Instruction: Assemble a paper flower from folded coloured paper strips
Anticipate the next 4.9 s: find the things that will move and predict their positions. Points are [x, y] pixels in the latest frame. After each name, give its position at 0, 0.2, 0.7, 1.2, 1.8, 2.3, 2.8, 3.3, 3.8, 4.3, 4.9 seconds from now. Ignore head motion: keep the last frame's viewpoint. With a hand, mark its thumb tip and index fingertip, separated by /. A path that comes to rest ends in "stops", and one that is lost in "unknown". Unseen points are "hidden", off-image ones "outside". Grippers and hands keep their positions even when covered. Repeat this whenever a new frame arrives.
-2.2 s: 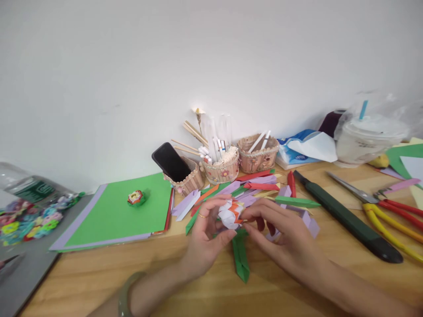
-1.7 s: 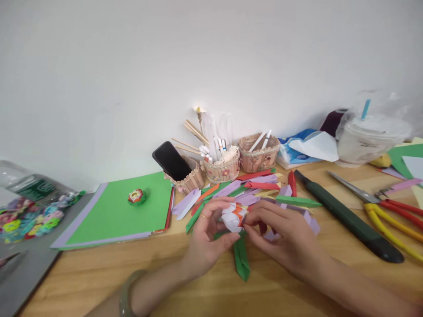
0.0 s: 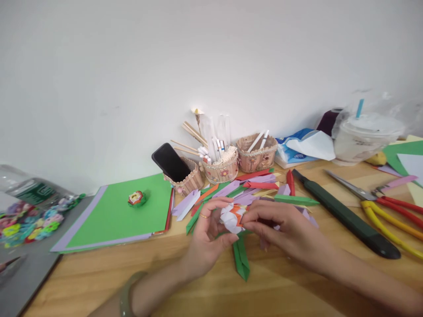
left hand: [237, 237]/[227, 208] [239, 240]/[229, 210] [240, 241]/[232, 211] [235, 234]/[226, 205] [237, 233]/[224, 207] [235, 230]/[223, 207] [234, 229]/[222, 206] [233, 233]/[234, 211] [232, 231]/[236, 210] [234, 225]/[228, 201] [235, 226]/[227, 203]
right hand: [242, 222]/[245, 235] [244, 226]/[245, 236] [246, 229]/[247, 236] [244, 221]/[243, 224] [246, 224]/[242, 225] [251, 225]/[245, 224] [251, 226]/[242, 221] [248, 219]/[243, 224] [241, 219]/[246, 226] [244, 219]/[244, 225] [247, 219]/[246, 224]

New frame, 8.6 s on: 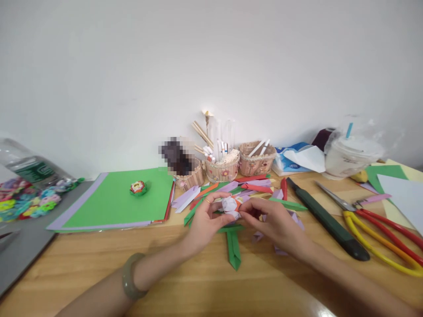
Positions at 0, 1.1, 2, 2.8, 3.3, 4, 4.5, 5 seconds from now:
left hand: [237, 217]/[228, 198] [237, 217]/[229, 197] [236, 217]/[227, 196] [234, 218]/[226, 197] [234, 221]/[227, 200] [233, 222]/[225, 200] [233, 225]/[226, 201] [232, 227]/[226, 202]
right hand: [241, 212]/[241, 220] [241, 214]/[237, 217] [241, 210]/[239, 216] [239, 212]/[237, 219] [239, 214]/[238, 220] [239, 214]/[236, 221] [239, 218]/[237, 222] [238, 220]/[236, 224]

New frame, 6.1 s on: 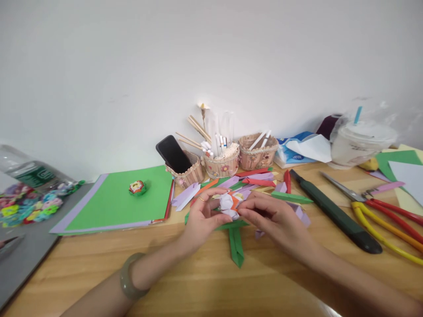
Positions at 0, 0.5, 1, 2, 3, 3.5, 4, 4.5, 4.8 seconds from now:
left hand: [233, 220]/[224, 194] [233, 221]/[225, 195] [234, 222]/[226, 197] [234, 221]/[223, 197] [236, 226]/[225, 199] [235, 225]/[224, 200] [238, 232]/[228, 203] [236, 228]/[226, 201] [233, 220]/[218, 196]
right hand: [239, 209]/[236, 218] [246, 214]/[239, 218] [247, 215]/[241, 219] [240, 213]/[235, 215] [239, 213]/[240, 220] [243, 214]/[239, 221] [243, 220]/[244, 227] [243, 216]/[243, 221] [252, 212]/[243, 207]

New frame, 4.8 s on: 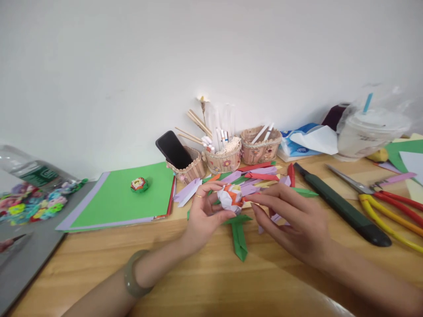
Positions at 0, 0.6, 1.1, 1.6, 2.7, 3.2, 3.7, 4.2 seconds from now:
left hand: [236, 215]/[220, 191] [234, 214]/[217, 190] [233, 217]/[224, 196] [231, 217]/[227, 198] [238, 218]/[229, 186] [238, 218]/[230, 186] [239, 218]/[229, 188] [240, 217]/[229, 190]
right hand: [255, 206]/[246, 201] [261, 204]/[245, 199] [250, 205]/[242, 206] [249, 206]/[246, 209] [247, 206]/[244, 205] [246, 209]/[246, 208] [245, 208]/[246, 210] [250, 206]/[244, 208]

